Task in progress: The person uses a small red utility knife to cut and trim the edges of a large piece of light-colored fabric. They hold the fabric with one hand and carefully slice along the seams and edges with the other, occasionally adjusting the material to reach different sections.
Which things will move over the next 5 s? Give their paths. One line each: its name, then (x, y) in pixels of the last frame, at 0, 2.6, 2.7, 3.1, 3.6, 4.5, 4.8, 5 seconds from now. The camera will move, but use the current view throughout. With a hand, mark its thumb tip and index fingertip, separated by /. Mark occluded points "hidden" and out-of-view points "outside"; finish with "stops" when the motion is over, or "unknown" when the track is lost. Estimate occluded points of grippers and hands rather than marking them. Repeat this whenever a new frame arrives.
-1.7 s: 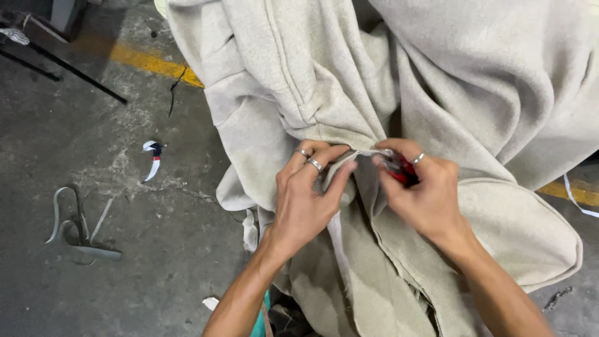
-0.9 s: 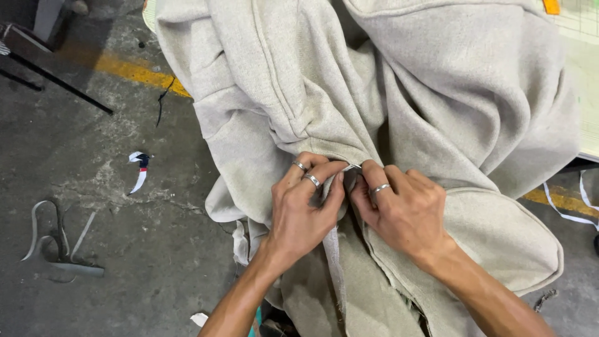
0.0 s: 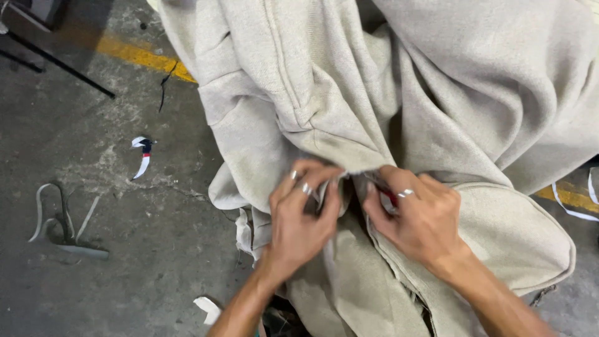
large light beige fabric cover: (370, 131) (252, 105) (277, 94) (378, 119) stops
small red utility knife: (386, 195) hidden (394, 158) (386, 181) (369, 160) stops
left hand: (332, 181)/(341, 171) (366, 170)/(373, 153) (362, 171)/(370, 153) (353, 154)/(358, 148) (358, 154)/(363, 153) (354, 157)/(364, 155) (357, 159)/(364, 157) (360, 160)/(366, 160)

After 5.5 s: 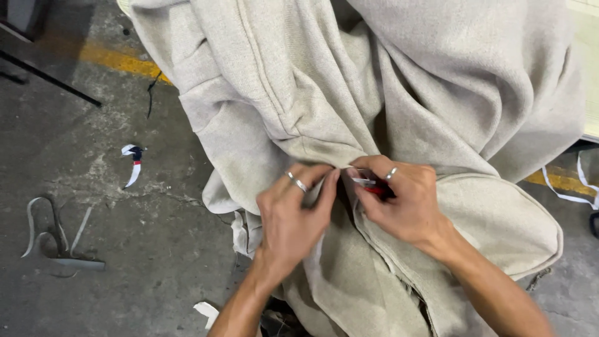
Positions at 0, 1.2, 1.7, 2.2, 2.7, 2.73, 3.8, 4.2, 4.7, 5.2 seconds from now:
large light beige fabric cover: (360, 129) (354, 124) (351, 127) (349, 126) (357, 126) (360, 126) (350, 113) (345, 116) stops
small red utility knife: (373, 186) (340, 160) (341, 166) (342, 164) (370, 196) (371, 199) (371, 163) (340, 155) stops
left hand: (336, 171)/(336, 171) (325, 161)/(330, 157) (326, 164)/(333, 159) (326, 165)/(334, 160) (303, 168)/(311, 155) (308, 169)/(312, 159) (322, 152)/(319, 151) (321, 149)/(324, 148) stops
right hand: (353, 182)/(354, 169) (348, 168)/(347, 157) (350, 172)/(352, 162) (352, 169)/(351, 161) (357, 191)/(367, 175) (353, 192)/(362, 171) (348, 155)/(357, 132) (345, 162)/(346, 151) stops

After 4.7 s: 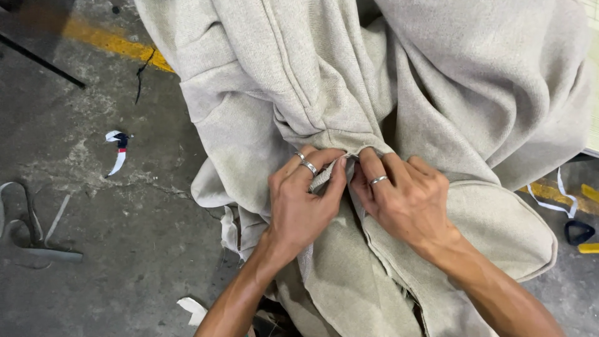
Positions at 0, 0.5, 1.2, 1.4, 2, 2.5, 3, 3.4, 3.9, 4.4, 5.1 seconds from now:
large light beige fabric cover: (365, 122) (366, 123) (362, 130) (359, 128) (359, 126) (354, 122) (355, 126) (352, 125) (352, 128) (356, 124) (354, 119)
small red utility knife: (356, 159) (357, 162) (381, 184) (369, 192) (369, 197) (355, 156) (366, 161) (354, 156) (363, 163) (390, 156) (352, 149)
left hand: (343, 156)/(346, 158) (340, 157)/(344, 156) (330, 171)/(334, 167) (327, 173)/(325, 168) (328, 160)/(331, 157) (333, 154)/(338, 150) (324, 151)/(331, 147) (328, 157)/(333, 150) (326, 158)/(329, 153) (315, 164)/(318, 160) (322, 149)/(333, 146)
right hand: (362, 169)/(363, 156) (360, 171)/(362, 159) (357, 179)/(368, 155) (351, 181)/(344, 170) (346, 194)/(352, 177) (363, 159)/(363, 152) (374, 170)/(375, 162) (359, 156)/(366, 150) (358, 163)/(373, 161) (369, 140)/(368, 143) (353, 149)/(363, 140)

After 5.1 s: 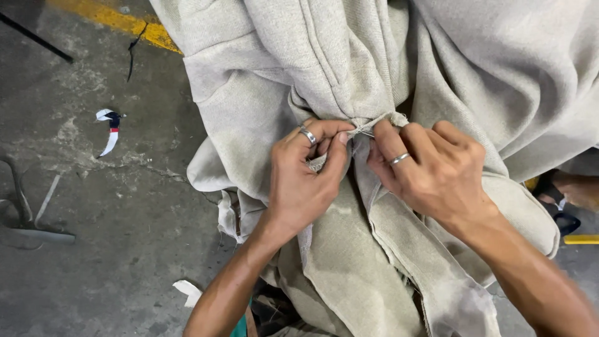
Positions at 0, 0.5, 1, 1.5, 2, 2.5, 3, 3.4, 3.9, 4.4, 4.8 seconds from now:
large light beige fabric cover: (376, 103) (377, 106) (374, 106) (405, 100) (433, 99) (405, 135) (400, 130) (398, 138) (399, 163) (418, 185) (416, 202)
small red utility knife: (371, 136) (374, 134) (370, 131) (408, 138) (408, 143) (423, 210) (410, 196) (436, 198) (423, 285) hidden hidden
left hand: (341, 135)/(352, 132) (347, 137)/(356, 134) (348, 141)/(360, 136) (344, 143)/(349, 144) (347, 176)/(322, 145) (272, 223)/(259, 196) (351, 192)/(329, 158) (349, 194)/(346, 162) (274, 168)/(267, 204) (420, 261)/(432, 215) (327, 261)/(269, 199)
right hand: (372, 136)/(383, 126) (379, 134)/(386, 126) (378, 129)/(383, 125) (381, 137)/(388, 137) (377, 148)/(390, 119) (389, 204)/(403, 183) (392, 185)/(391, 178) (413, 177)/(404, 195) (407, 282)/(422, 250) (587, 285)/(566, 297) (529, 298)/(522, 270)

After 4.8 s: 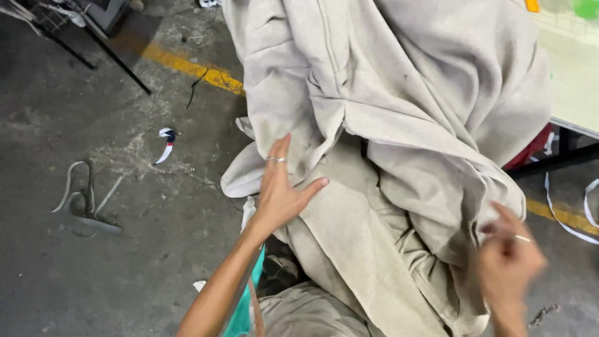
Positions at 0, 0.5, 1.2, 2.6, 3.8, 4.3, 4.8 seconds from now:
large light beige fabric cover: (393, 140) (399, 145) (453, 168) (389, 172) (396, 155) (405, 178) (411, 163)
small red utility knife: hidden hidden (546, 332) outside (460, 298) outside (466, 323)
left hand: (326, 181)/(287, 134) (309, 166)/(284, 132) (422, 149)/(416, 166) (430, 273)/(414, 283) (377, 223)/(349, 218) (432, 266)/(397, 241) (499, 232)/(475, 238)
right hand: (501, 233)/(491, 208) (424, 267)/(410, 240) (523, 305)/(526, 305) outside (462, 300)/(471, 284) (420, 328)/(458, 308) (484, 297)/(464, 310)

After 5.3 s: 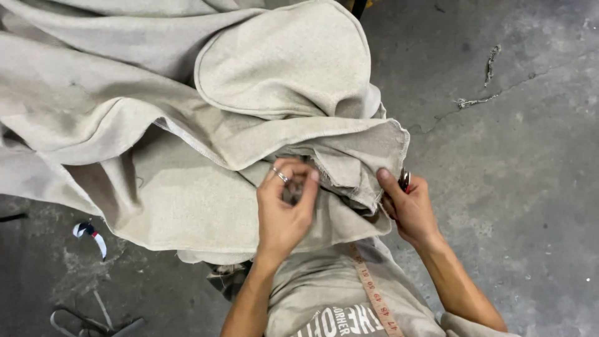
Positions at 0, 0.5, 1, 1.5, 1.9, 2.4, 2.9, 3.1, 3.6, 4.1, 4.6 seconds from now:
large light beige fabric cover: (201, 126) (216, 127) (220, 127) (220, 131) (221, 127) (223, 130) stops
small red utility knife: (405, 184) (404, 194) (380, 206) (373, 194) (427, 193) (398, 215) (400, 215) (373, 207) (368, 199) (372, 199) (390, 210)
left hand: (323, 177)/(322, 177) (353, 183)/(334, 205) (343, 184)/(342, 189) (342, 185)/(334, 196) (336, 174)/(332, 184) (339, 185)/(328, 201) (342, 179)/(331, 192) (343, 179)/(324, 196) (342, 178)/(321, 194) (350, 176)/(327, 192) (353, 188)/(328, 195)
right hand: (380, 171)/(389, 200) (372, 189)/(380, 188) (367, 216)/(374, 204) (361, 205)/(379, 199) (395, 198)/(399, 195) (379, 210)/(382, 209) (374, 215)/(386, 201) (361, 211)/(366, 200) (357, 206)/(364, 196) (363, 210)/(372, 204) (362, 209)/(372, 209)

